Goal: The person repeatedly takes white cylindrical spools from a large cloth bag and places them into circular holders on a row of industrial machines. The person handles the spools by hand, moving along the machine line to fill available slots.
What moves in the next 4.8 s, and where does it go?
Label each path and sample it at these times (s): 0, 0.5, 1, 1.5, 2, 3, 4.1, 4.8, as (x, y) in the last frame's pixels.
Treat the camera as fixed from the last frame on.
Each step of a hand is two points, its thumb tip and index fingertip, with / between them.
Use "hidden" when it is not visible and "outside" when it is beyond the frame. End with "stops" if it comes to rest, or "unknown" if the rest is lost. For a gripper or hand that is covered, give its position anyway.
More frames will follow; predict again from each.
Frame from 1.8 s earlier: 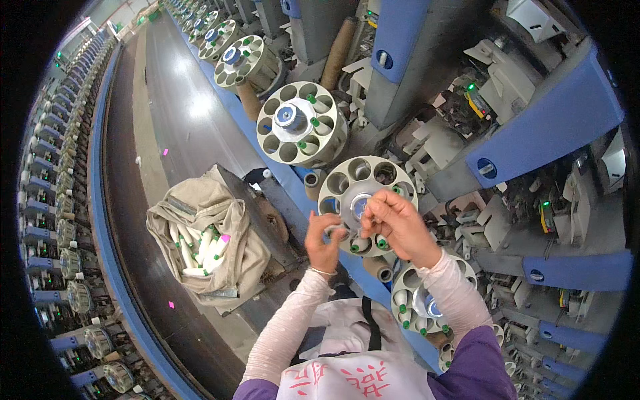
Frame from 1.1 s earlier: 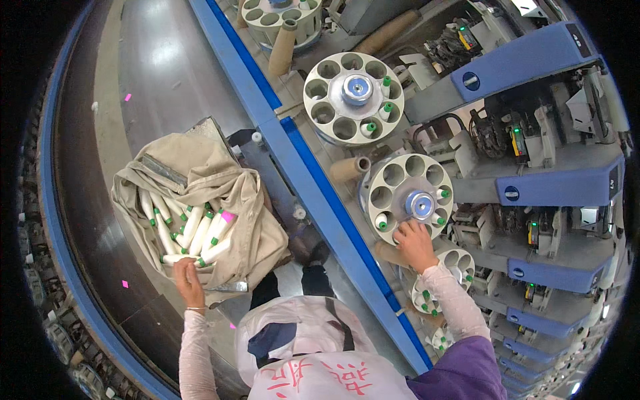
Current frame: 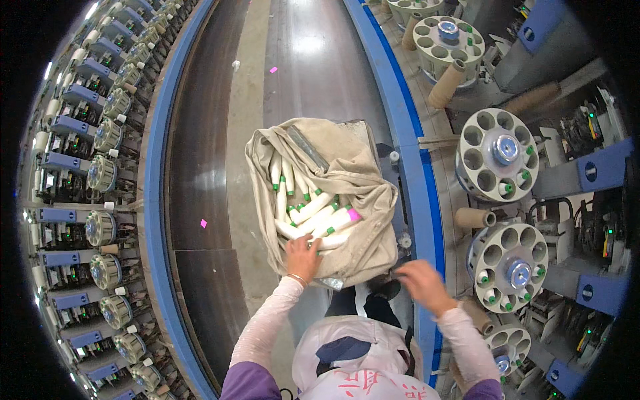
cart with beige cloth bag of spools: (322, 202) (319, 194) (319, 194) (319, 194) (319, 194) (319, 194) (319, 194) (315, 144)
white spool with pink tag: (336, 223) (341, 223) (411, 261) (484, 250) (505, 257) (517, 268) (517, 268) hidden
white spool with green tips: (290, 231) (289, 233) (382, 244) (452, 281) (471, 272) (480, 215) (504, 297) hidden
left hand: (319, 257)/(318, 241) (279, 251)/(289, 234) (396, 234)/(399, 221) (454, 214)/(456, 219) (486, 244)/(483, 238) (455, 153)/(459, 166) (526, 284)/(527, 268) (302, 193)/(307, 182)
right hand: (406, 277)/(404, 270) (346, 228)/(341, 221) (432, 219)/(397, 212) (539, 285)/(532, 291) (541, 282)/(537, 282) (546, 275)/(543, 266) (559, 311)/(552, 314) (349, 192)/(344, 188)

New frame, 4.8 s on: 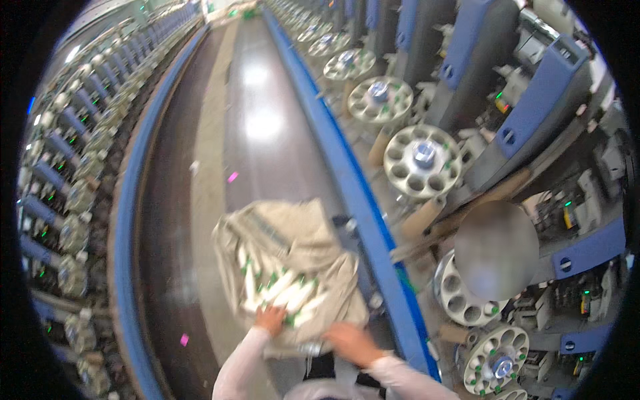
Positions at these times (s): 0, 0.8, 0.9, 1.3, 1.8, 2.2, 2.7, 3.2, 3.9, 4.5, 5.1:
cart with beige cloth bag of spools: (288, 272) (286, 268) (286, 268) (286, 268) (286, 268) (286, 268) (286, 268) (286, 268) (285, 271) (279, 241) (279, 241)
white spool with green tips: hidden (339, 276) (360, 293) (413, 284) (462, 313) (484, 313) stops
white spool with green tips: hidden (294, 296) (328, 297) (365, 297) (406, 318) (427, 331) (418, 307) (459, 327) stops
white spool with green tips: hidden hidden hidden hidden hidden hidden hidden hidden hidden (288, 267) (411, 310)
white spool with green tips: hidden hidden hidden hidden hidden hidden hidden hidden hidden (282, 285) (388, 329)
left hand: (283, 323)/(286, 311) (282, 263)/(272, 245) (336, 274)/(332, 259) (388, 253)/(388, 256) (463, 302)/(459, 298) (490, 315)/(488, 313) (463, 285)/(458, 290) (422, 321)/(419, 317) (273, 296)/(283, 297) (276, 251)/(265, 254) (379, 276)/(371, 283)
right hand: (336, 338)/(330, 335) (331, 276)/(327, 269) (354, 289)/(346, 282) (522, 304)/(514, 312) (524, 291)/(530, 291) (550, 285)/(535, 282) (527, 298)/(524, 301) (492, 301)/(495, 296) (314, 254)/(318, 257) (299, 269)/(300, 259) (543, 301)/(541, 307)

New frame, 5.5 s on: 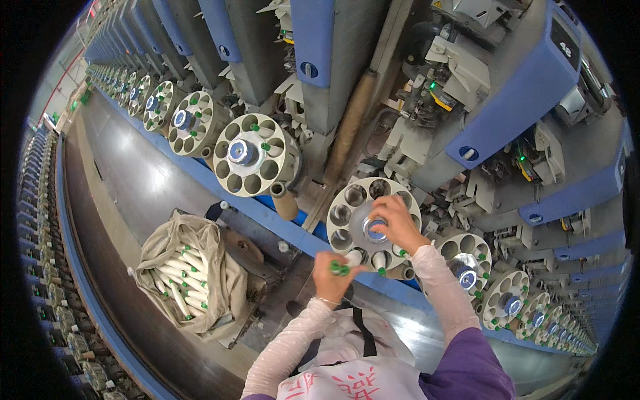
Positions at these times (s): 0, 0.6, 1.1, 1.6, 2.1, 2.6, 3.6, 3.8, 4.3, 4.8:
cart with beige cloth bag of spools: (192, 275) (192, 275) (192, 275) (192, 275) (190, 272) (194, 257) (150, 232) stops
white spool with green tips: (338, 272) (218, 255) (210, 231) (263, 176) stops
white spool with green tips: hidden hidden hidden hidden hidden hidden (185, 218) (193, 211) (245, 196) (247, 194)
white spool with green tips: hidden hidden hidden hidden hidden hidden (150, 231) (164, 225) (227, 204) (170, 188)
white spool with green tips: hidden hidden hidden hidden hidden hidden (169, 256) (182, 251) (233, 221) (185, 217)
left hand: (358, 269)/(337, 264) (171, 255)/(184, 258) (196, 227)/(193, 230) (267, 191)/(257, 187) (192, 299)/(190, 288) (190, 273)/(193, 267) (145, 232)/(140, 222) (157, 223)/(151, 213) (229, 208)/(223, 198) (157, 192)/(151, 188)
right hand: (375, 224)/(376, 218) (280, 227)/(284, 238) (240, 143)/(245, 152) (236, 138)/(233, 133) (214, 274)/(214, 276) (213, 270)/(213, 269) (192, 219)/(197, 224) (249, 186)/(248, 197) (264, 160)/(264, 157) (214, 173)/(219, 179)

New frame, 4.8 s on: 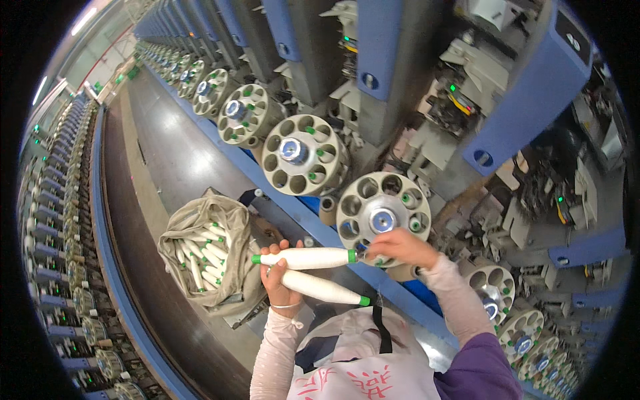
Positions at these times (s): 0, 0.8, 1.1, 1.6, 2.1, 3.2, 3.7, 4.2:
white spool with green tips: (306, 258) (315, 258) (362, 248) hidden hidden hidden hidden hidden
white spool with green tips: (321, 289) (331, 285) (352, 281) (280, 270) (265, 244) (321, 229) hidden hidden
white spool with green tips: hidden hidden hidden hidden hidden (217, 252) (232, 255) (222, 246)
white spool with green tips: hidden hidden hidden hidden hidden hidden (240, 279) (215, 265)
left hand: (286, 261)/(270, 251) (302, 261)/(284, 258) (357, 264)/(347, 255) (249, 257)/(248, 257) (225, 231)/(236, 234) (297, 265)/(290, 253) (237, 279)/(233, 281) (211, 266)/(205, 272)
right hand: (370, 248)/(369, 252) (393, 219)/(390, 228) (391, 183)/(390, 189) (317, 262)/(302, 227) (292, 250)/(300, 250) (315, 215)/(310, 211) (233, 262)/(233, 262) (227, 253)/(221, 246)

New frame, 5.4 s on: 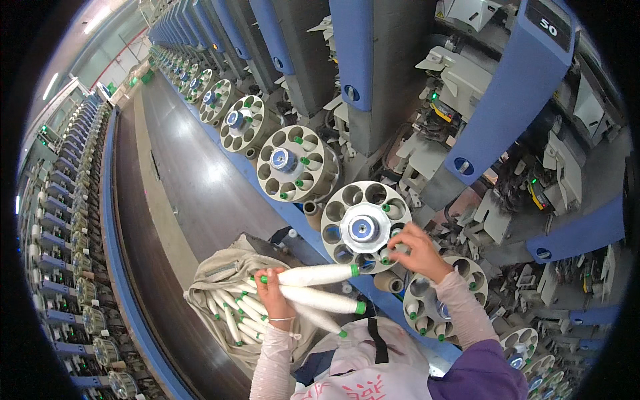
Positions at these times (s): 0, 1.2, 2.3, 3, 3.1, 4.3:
white spool with green tips: (315, 274) (362, 263) hidden hidden hidden hidden
white spool with green tips: (320, 299) (343, 255) hidden hidden hidden hidden
white spool with green tips: (318, 318) (326, 267) (246, 242) (259, 185) (265, 186) hidden
left hand: (271, 272)/(270, 273) (338, 257)/(329, 256) (216, 234)/(228, 233) (254, 180)/(249, 183) (266, 177)/(260, 179) (198, 252)/(199, 254)
right hand: (400, 240)/(399, 241) (367, 213)/(364, 224) (252, 248)/(262, 244) (265, 136)/(264, 145) (270, 127)/(270, 136) (211, 245)/(211, 245)

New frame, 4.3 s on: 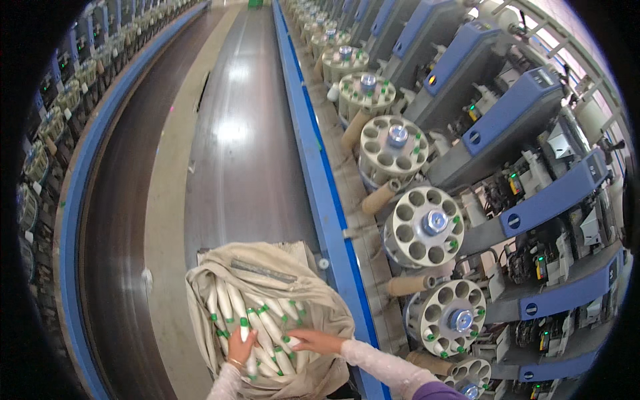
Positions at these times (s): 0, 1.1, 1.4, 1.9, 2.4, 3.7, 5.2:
cart with beige cloth bag of spools: (270, 315) (270, 315) (270, 315) (270, 315) (270, 315) (270, 315) (244, 225)
white spool with green tips: (296, 343) (382, 276) (425, 259) (434, 263) (434, 263) (434, 263) hidden
white spool with green tips: (246, 342) (392, 293) (433, 262) (387, 218) (419, 244) (434, 251) hidden
left hand: (254, 332)/(249, 330) (371, 255)/(366, 255) (433, 254)/(429, 249) (345, 188)/(354, 204) (409, 235)/(403, 236) (380, 251)/(375, 252) (229, 249)/(226, 248)
right hand: (294, 345)/(285, 337) (497, 275)/(495, 277) (521, 258)/(509, 257) (456, 250)/(449, 255) (469, 211)/(464, 218) (447, 238)/(448, 231) (342, 225)/(339, 220)

